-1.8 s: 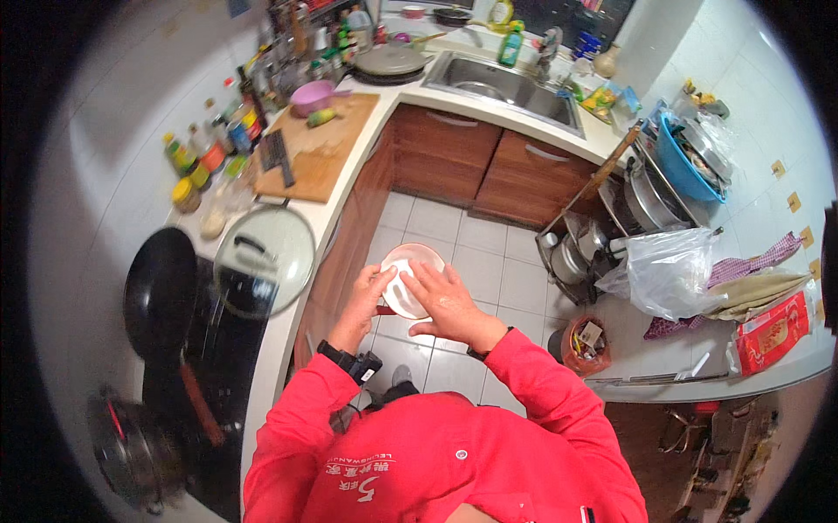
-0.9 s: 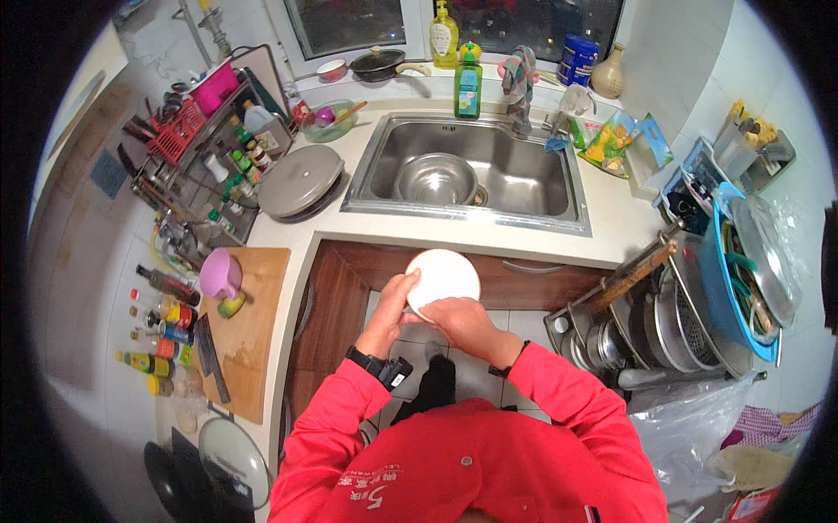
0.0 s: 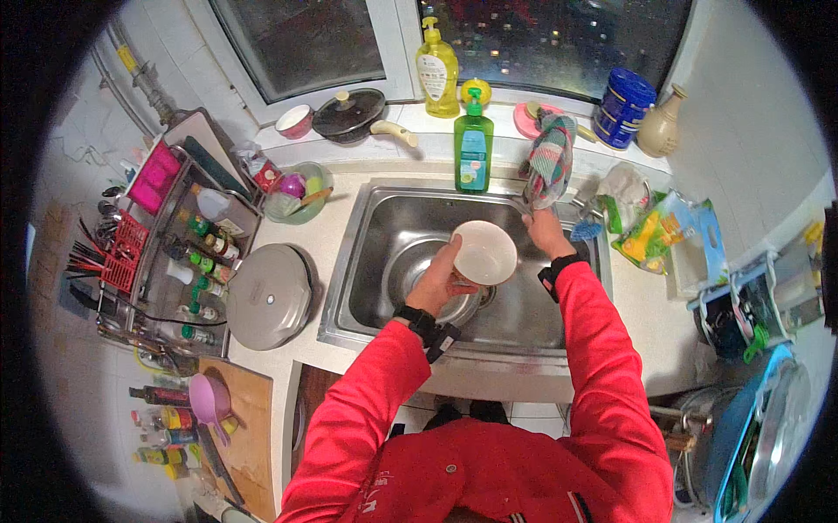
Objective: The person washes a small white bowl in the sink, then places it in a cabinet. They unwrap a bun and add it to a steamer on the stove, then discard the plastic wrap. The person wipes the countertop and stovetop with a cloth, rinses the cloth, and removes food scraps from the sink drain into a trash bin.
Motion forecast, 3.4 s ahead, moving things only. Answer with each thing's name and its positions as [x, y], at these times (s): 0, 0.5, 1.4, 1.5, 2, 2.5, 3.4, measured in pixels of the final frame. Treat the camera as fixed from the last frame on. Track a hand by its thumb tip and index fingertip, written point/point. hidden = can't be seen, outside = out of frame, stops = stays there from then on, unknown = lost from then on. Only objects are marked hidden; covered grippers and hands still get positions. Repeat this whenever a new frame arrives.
small white bowl: [483, 252] [516, 241] [496, 251] [484, 254] [428, 273] [416, 262] [432, 257]
left hand: [456, 237]/[468, 241] [489, 230]/[504, 233] [467, 247]/[481, 245] [459, 252]/[473, 249] [412, 274]/[413, 265] [403, 269]/[405, 266] [432, 259]/[424, 246]
right hand: [523, 219]/[529, 209] [535, 228]/[532, 219] [527, 216]/[530, 208] [503, 240]/[500, 224] [453, 289]/[443, 285] [433, 289]/[425, 286] [441, 290]/[426, 281]

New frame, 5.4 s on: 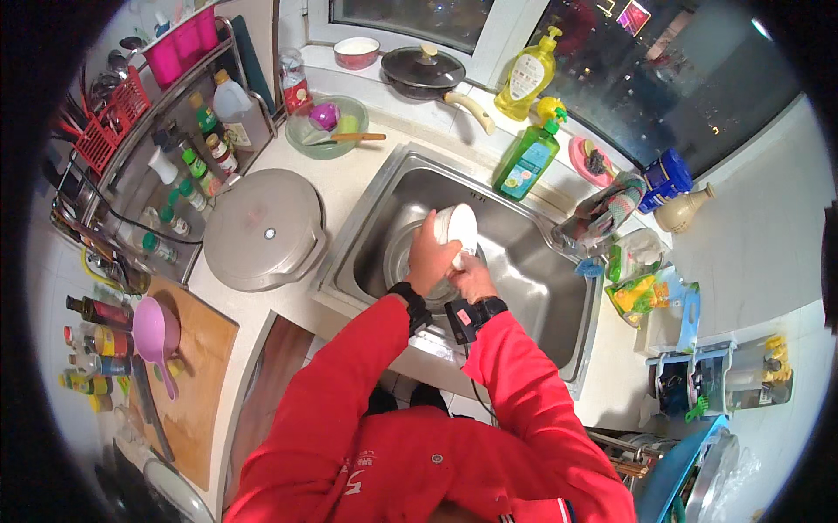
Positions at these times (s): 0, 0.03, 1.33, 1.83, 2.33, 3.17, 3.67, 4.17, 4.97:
small white bowl: [457, 233] [457, 233] [444, 216] [398, 233] [397, 244] [220, 496] hidden hidden hidden
ladle with wooden handle: [346, 137] [346, 137] [346, 137] [346, 137] [347, 130] [194, 173] [77, 295] [77, 266] [100, 242]
left hand: [454, 239]/[431, 207] [455, 241]/[435, 206] [441, 240]/[431, 184] [402, 254]/[385, 205] [396, 263]/[390, 215] [238, 507]/[201, 496] unknown
right hand: [465, 252]/[460, 245] [464, 251]/[458, 244] [483, 260]/[493, 248] [400, 145]/[396, 149] [381, 114]/[378, 114] [220, 76]/[222, 55] [62, 208]/[64, 200] [70, 199]/[75, 187] [87, 172]/[95, 153]

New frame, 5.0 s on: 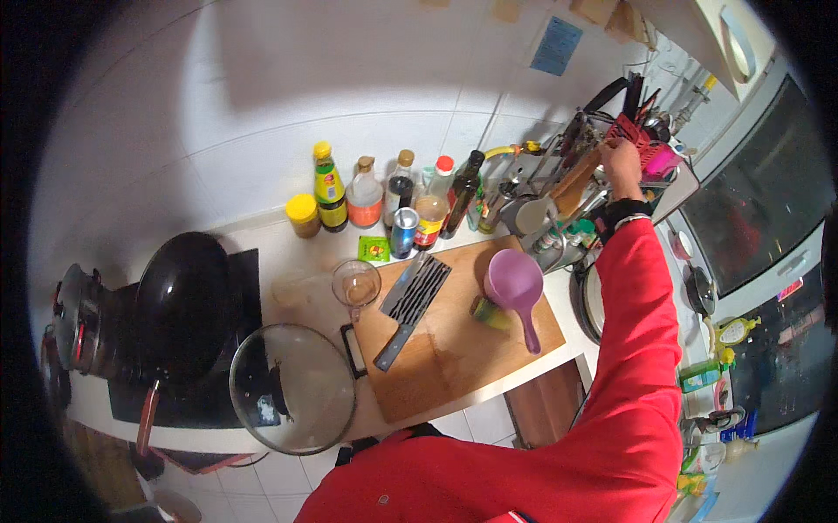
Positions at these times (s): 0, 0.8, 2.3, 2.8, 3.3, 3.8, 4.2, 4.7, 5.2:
small white bowl: hidden [186, 506] [194, 518] [204, 511] [260, 480] [254, 438] [255, 409] [280, 391] [261, 405]
wooden cabinet door: hidden hidden [260, 448] [279, 478] [321, 461] stops
wooden cabinet door: hidden hidden [174, 451] [174, 451] [168, 450] [159, 472] stops
left hand: [167, 506]/[161, 518] [178, 508]/[167, 517] [197, 516]/[180, 516] [208, 506]/[196, 490] [197, 464]/[187, 449] [195, 521]/[194, 521] outside outside outside
right hand: [600, 145]/[607, 143] [572, 166]/[580, 160] [242, 471]/[226, 450] [232, 488]/[239, 478] [281, 480]/[289, 477] [272, 441]/[277, 444] [271, 415]/[272, 420] [292, 393]/[291, 398] [278, 418]/[281, 426]

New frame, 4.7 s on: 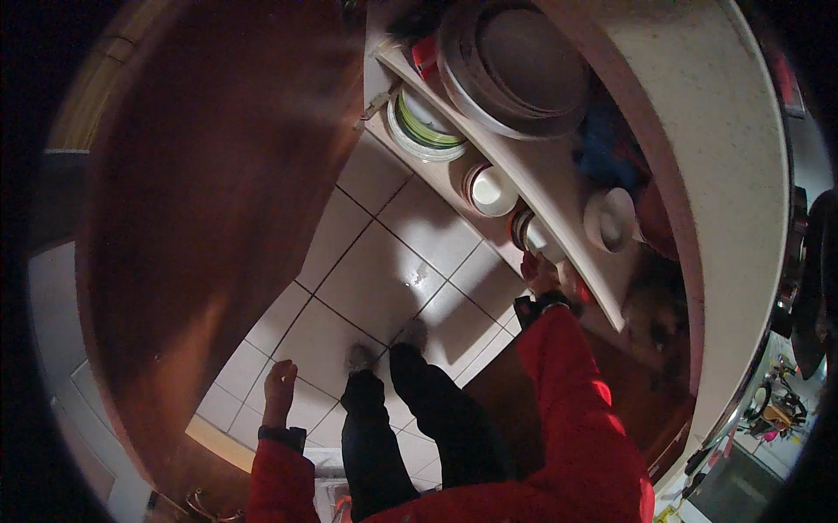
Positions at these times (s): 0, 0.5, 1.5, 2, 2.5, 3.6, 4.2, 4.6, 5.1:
wooden cabinet door: [596, 399] [596, 399] [597, 428] [657, 390] [657, 390] [657, 390] hidden hidden hidden
wooden cabinet door: [209, 209] [209, 209] [465, 352] [605, 231] [605, 231] [605, 231] [605, 231] hidden hidden
left hand: [292, 368]/[290, 362] [251, 353]/[250, 349] [364, 364]/[360, 343] [283, 200]/[284, 198] [747, 410]/[673, 386] unknown
right hand: [539, 250]/[526, 249] [521, 270]/[500, 274] [570, 465]/[545, 434] [663, 455]/[664, 453] [761, 320]/[772, 304] unknown

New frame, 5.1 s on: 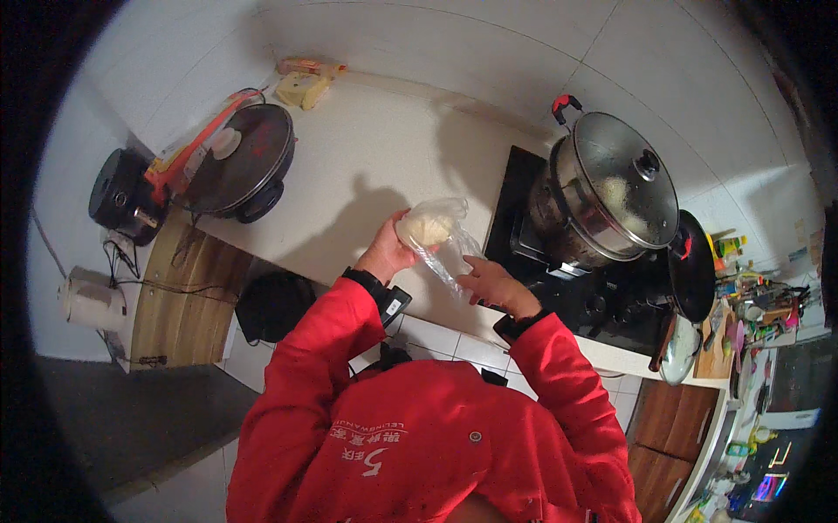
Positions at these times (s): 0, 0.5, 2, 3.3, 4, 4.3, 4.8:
round flat bun: [426, 229] [428, 261] [484, 241] [581, 335] [682, 294] [695, 288] [708, 231]
clear plastic bag: [443, 243] [444, 267] [445, 209] [406, 183] stops
glass steamer lid with black knob: [626, 178] [626, 178] [626, 178] [626, 178] [626, 178] [624, 182] [613, 111]
left hand: [406, 209]/[429, 212] [426, 229]/[442, 238] [416, 160]/[425, 158] [355, 200]/[347, 192] [623, 135]/[616, 117] [634, 174]/[636, 153] [622, 85]/[616, 63]
right hand: [458, 279]/[463, 262] [486, 229]/[477, 225] [494, 240]/[505, 232] [598, 337]/[601, 321] [699, 305]/[705, 283] [709, 295]/[715, 276] [718, 238]/[720, 214]

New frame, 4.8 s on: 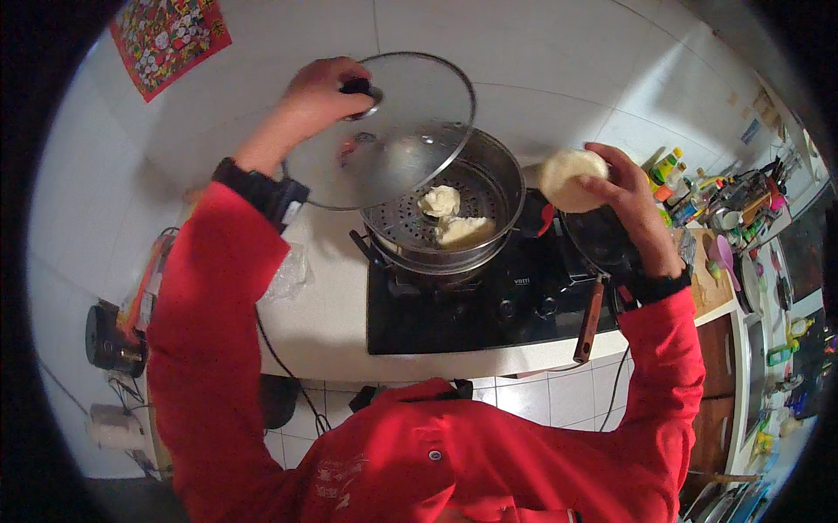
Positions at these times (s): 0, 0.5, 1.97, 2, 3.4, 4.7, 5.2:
round flat bun: [574, 180] [419, 164] [404, 188] [404, 188] [404, 188] [404, 188] hidden
clear plastic bag: [288, 272] [288, 272] [288, 272] [288, 272] [288, 272] [330, 278] [524, 404]
glass steamer lid with black knob: [377, 131] [264, 188] [320, 180] [325, 177] [442, 181] stops
left hand: [365, 102]/[362, 82] [242, 166]/[238, 151] [303, 151]/[301, 130] [312, 147]/[309, 127] [339, 141]/[330, 129] [314, 286]/[322, 285] [507, 382]/[530, 391]
right hand: [585, 182]/[584, 150] [435, 167]/[417, 149] [506, 156]/[509, 146] [519, 162]/[521, 147] [648, 347]/[651, 335] [549, 425]/[554, 413] [578, 505]/[583, 497]

